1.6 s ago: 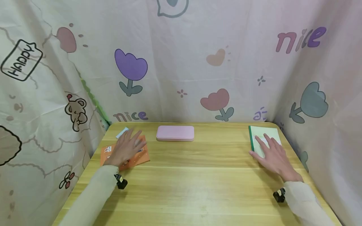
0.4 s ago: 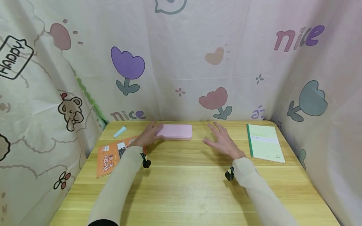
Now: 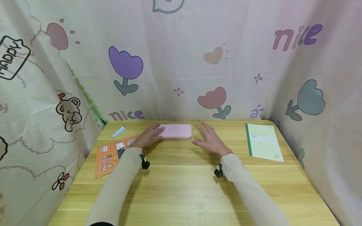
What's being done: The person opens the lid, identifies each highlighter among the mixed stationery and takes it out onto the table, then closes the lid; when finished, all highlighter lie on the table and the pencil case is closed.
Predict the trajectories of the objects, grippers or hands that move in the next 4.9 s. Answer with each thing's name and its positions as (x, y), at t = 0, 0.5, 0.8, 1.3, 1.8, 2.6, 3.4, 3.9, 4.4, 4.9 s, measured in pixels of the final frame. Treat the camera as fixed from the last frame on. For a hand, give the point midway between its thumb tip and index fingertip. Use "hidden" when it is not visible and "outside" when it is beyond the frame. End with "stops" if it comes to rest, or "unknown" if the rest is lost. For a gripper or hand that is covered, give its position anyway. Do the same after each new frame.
pink pencil case: (174, 131) (176, 135) (178, 138) (180, 146) (178, 155) (177, 159) (177, 158) (176, 158) (176, 157) (176, 154)
left hand: (159, 133) (162, 138) (164, 141) (164, 147) (161, 157) (163, 162) (162, 161) (162, 156) (159, 145) (153, 151)
right hand: (191, 134) (182, 136) (184, 140) (186, 149) (186, 159) (183, 162) (184, 161) (186, 157) (195, 155) (190, 146)

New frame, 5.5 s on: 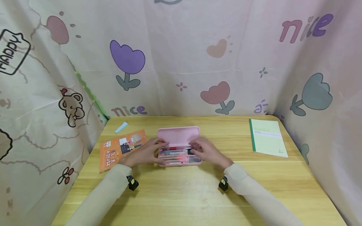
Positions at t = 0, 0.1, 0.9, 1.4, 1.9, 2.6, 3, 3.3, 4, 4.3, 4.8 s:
pale gray-green highlighter: (175, 153) (175, 153) (175, 153) (175, 153) (176, 153) (193, 142) (215, 131) (221, 127) (219, 130) stops
right hand: (187, 148) (185, 150) (180, 155) (178, 155) (178, 155) (197, 142) (221, 131) (228, 127) (226, 129) stops

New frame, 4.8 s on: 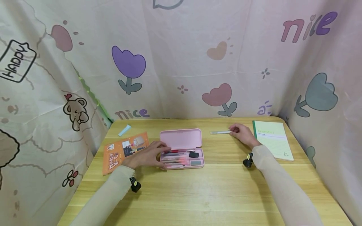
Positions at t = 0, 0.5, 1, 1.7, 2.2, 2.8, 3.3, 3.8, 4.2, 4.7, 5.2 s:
peach-pink highlighter: (176, 156) (176, 156) (176, 156) (176, 157) (186, 151) (218, 138) (223, 139) stops
right hand: (227, 132) (211, 131) (183, 157) (180, 159) (191, 152) (222, 140) (228, 139) (227, 138) (227, 138) (227, 137) (203, 138)

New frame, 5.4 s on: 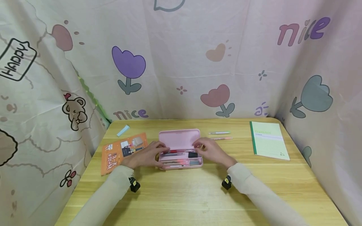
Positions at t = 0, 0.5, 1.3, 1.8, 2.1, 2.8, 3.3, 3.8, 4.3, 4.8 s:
orange highlighter: (175, 161) (175, 161) (175, 161) (175, 161) (175, 161) (175, 161) (175, 161) (175, 161) (191, 150) (220, 141)
right hand: (190, 149) (181, 164) (181, 165) (181, 167) (181, 165) (179, 162) (178, 164) (178, 162) (196, 150) (225, 142)

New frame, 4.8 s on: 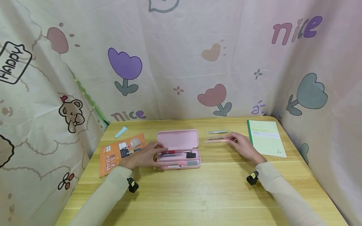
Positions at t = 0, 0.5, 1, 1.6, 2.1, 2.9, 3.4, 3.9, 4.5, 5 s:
light pink highlighter: (174, 166) (174, 166) (174, 166) (174, 166) (174, 166) (174, 166) (174, 166) (174, 166) (173, 166) (182, 157)
right hand: (223, 141) (227, 143) (226, 143) (226, 141) (196, 153) (178, 167) (180, 168) (178, 167) (176, 167) (186, 158)

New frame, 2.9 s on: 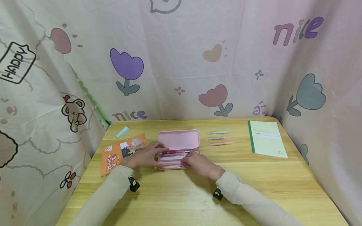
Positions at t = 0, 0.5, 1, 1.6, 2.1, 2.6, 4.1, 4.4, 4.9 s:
light pink highlighter: (174, 166) (174, 166) (174, 166) (174, 166) (183, 157) (216, 149) (223, 150) stops
right hand: (179, 167) (181, 167) (179, 167) (177, 167) (187, 158) (221, 150) (229, 151) (229, 151) (214, 147)

